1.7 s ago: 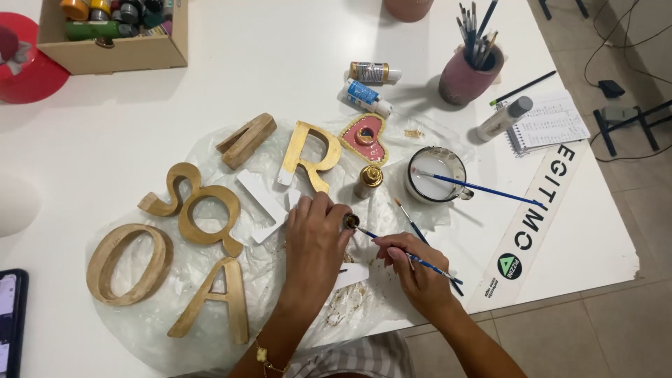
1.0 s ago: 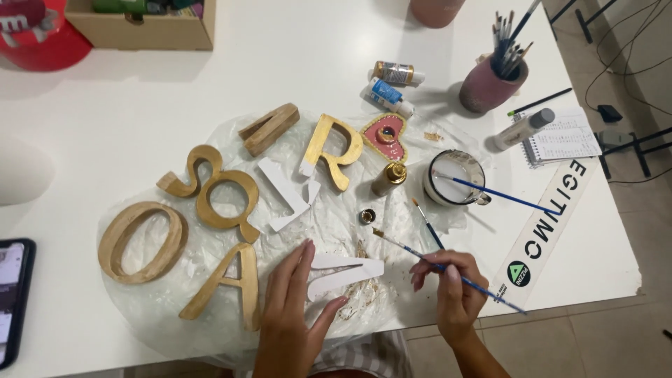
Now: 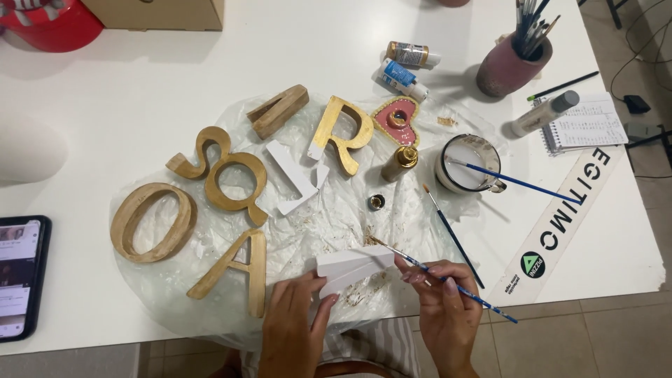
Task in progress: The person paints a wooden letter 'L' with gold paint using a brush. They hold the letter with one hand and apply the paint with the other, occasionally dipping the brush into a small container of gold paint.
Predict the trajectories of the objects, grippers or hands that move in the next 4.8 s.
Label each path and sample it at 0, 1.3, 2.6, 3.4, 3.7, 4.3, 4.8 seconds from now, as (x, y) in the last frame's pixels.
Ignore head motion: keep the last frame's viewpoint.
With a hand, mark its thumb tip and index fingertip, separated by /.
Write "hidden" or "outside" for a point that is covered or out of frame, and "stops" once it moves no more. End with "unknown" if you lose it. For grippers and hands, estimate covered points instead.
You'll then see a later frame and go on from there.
blue paintbrush with paint-flecked handle: (439, 277) (441, 231) (450, 235) (439, 239) (439, 235) (432, 240) (444, 238)
left hand: (336, 297)/(325, 281) (335, 287)/(327, 267) stops
right hand: (448, 282)/(432, 277) (433, 233)/(424, 238) (435, 238)/(426, 243) (425, 241)/(416, 247) (425, 238)/(414, 244) (416, 244)/(405, 249) (428, 242)/(418, 245)

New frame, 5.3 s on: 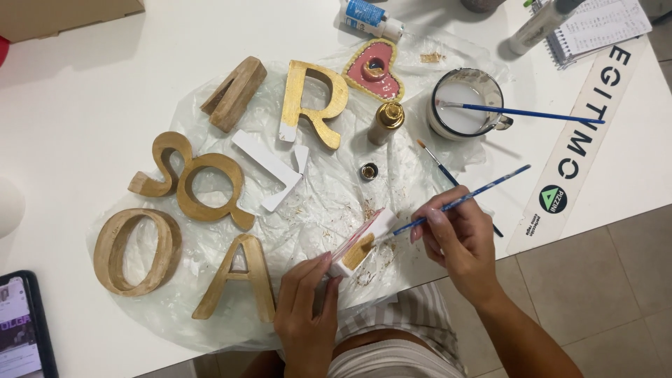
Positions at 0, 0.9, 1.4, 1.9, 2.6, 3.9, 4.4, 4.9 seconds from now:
blue paintbrush with paint-flecked handle: (448, 206) (439, 217) (430, 215) (449, 205) (447, 212) (432, 169) (477, 178) (465, 188)
right hand: (432, 210)/(421, 217) (420, 228)/(408, 231) (411, 224)/(398, 227) (437, 210)/(427, 213) (429, 221)/(417, 222) (411, 171)/(407, 171) (467, 176)/(464, 188) (446, 191)/(443, 199)

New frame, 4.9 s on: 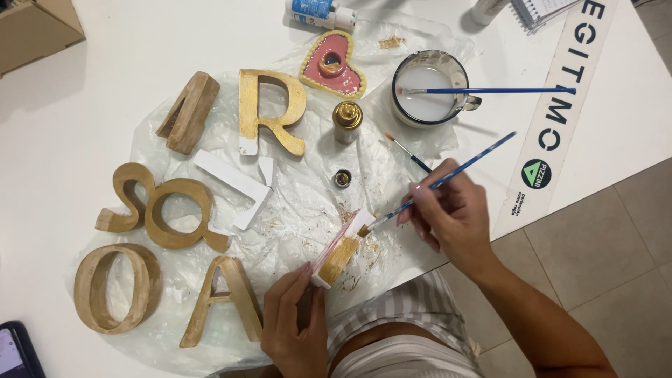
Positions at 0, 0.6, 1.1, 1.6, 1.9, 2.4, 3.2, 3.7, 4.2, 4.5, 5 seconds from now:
blue paintbrush with paint-flecked handle: (437, 183) (438, 187) (428, 185) (424, 185) (422, 186) (421, 184) (441, 161) (449, 166) (452, 177) (449, 173) (450, 162)
right hand: (417, 188)/(416, 195) (415, 193)/(415, 199) (405, 188)/(411, 200) (401, 194)/(400, 202) (398, 196)/(398, 203) (397, 193)/(396, 200) (415, 165)/(421, 179) (428, 167)/(432, 181) (429, 179)/(431, 191) (427, 176)/(432, 188) (425, 166)/(428, 179)

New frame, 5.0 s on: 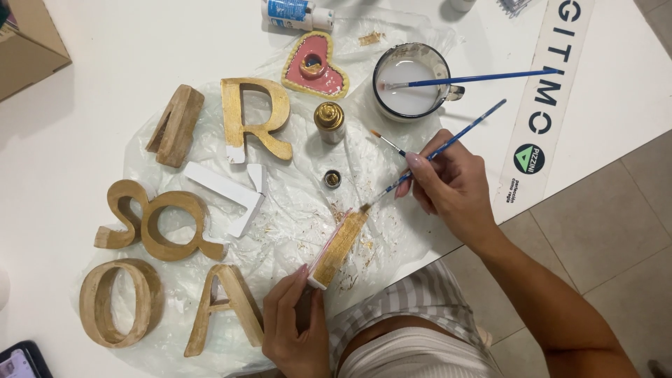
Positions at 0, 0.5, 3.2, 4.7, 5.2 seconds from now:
white wooden letter with pink streaks: (337, 250) (337, 250) (303, 262) (290, 269) (304, 265)
left hand: (315, 283)/(305, 274) (315, 284)/(304, 276) (288, 295)/(284, 286) (277, 306)/(280, 285) (290, 291)/(283, 285)

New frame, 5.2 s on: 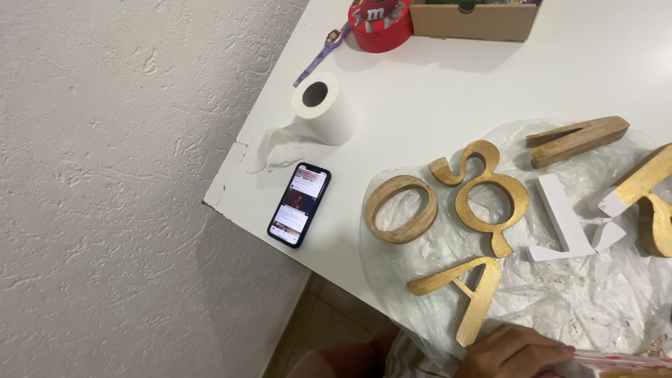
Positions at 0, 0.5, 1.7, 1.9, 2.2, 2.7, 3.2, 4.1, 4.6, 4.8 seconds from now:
white wooden letter with pink streaks: (620, 363) (593, 353) (637, 373) (636, 373) (637, 375) (636, 376) (630, 373) (632, 371) (579, 348) (583, 339)
left hand: (564, 359)/(569, 350) (534, 353)/(538, 333) (573, 370)/(578, 357) (573, 369)/(578, 360) (574, 370)/(578, 360) (572, 370)/(578, 362) (568, 370)/(575, 360) (573, 370)/(577, 357) (542, 368)/(534, 338) (546, 364)/(544, 338)

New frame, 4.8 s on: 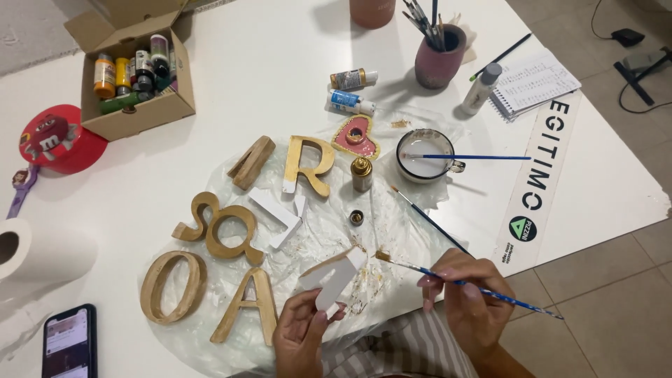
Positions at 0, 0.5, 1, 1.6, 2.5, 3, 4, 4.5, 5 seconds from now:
blue paintbrush with paint-flecked handle: (465, 285) (436, 293) (439, 299) (471, 300) (394, 253) (454, 263) (424, 219) (403, 217) (403, 218)
white wooden letter with pink streaks: (334, 277) (333, 278) (327, 282) (328, 279) (322, 281) (331, 271) (347, 264) stops
left hand: (325, 312)/(320, 296) (328, 318)/(319, 296) (327, 309)/(316, 294) (327, 307)/(319, 282) (324, 300)/(330, 289) (332, 292)/(315, 277) (343, 282)/(326, 263) stops
right hand: (462, 285)/(442, 277) (432, 289)/(414, 281) (436, 292)/(418, 288) (444, 292)/(427, 287) (355, 307)/(379, 238) (428, 284)/(438, 240) (426, 219)/(413, 226) (407, 210)/(397, 220) (404, 207)/(405, 222)

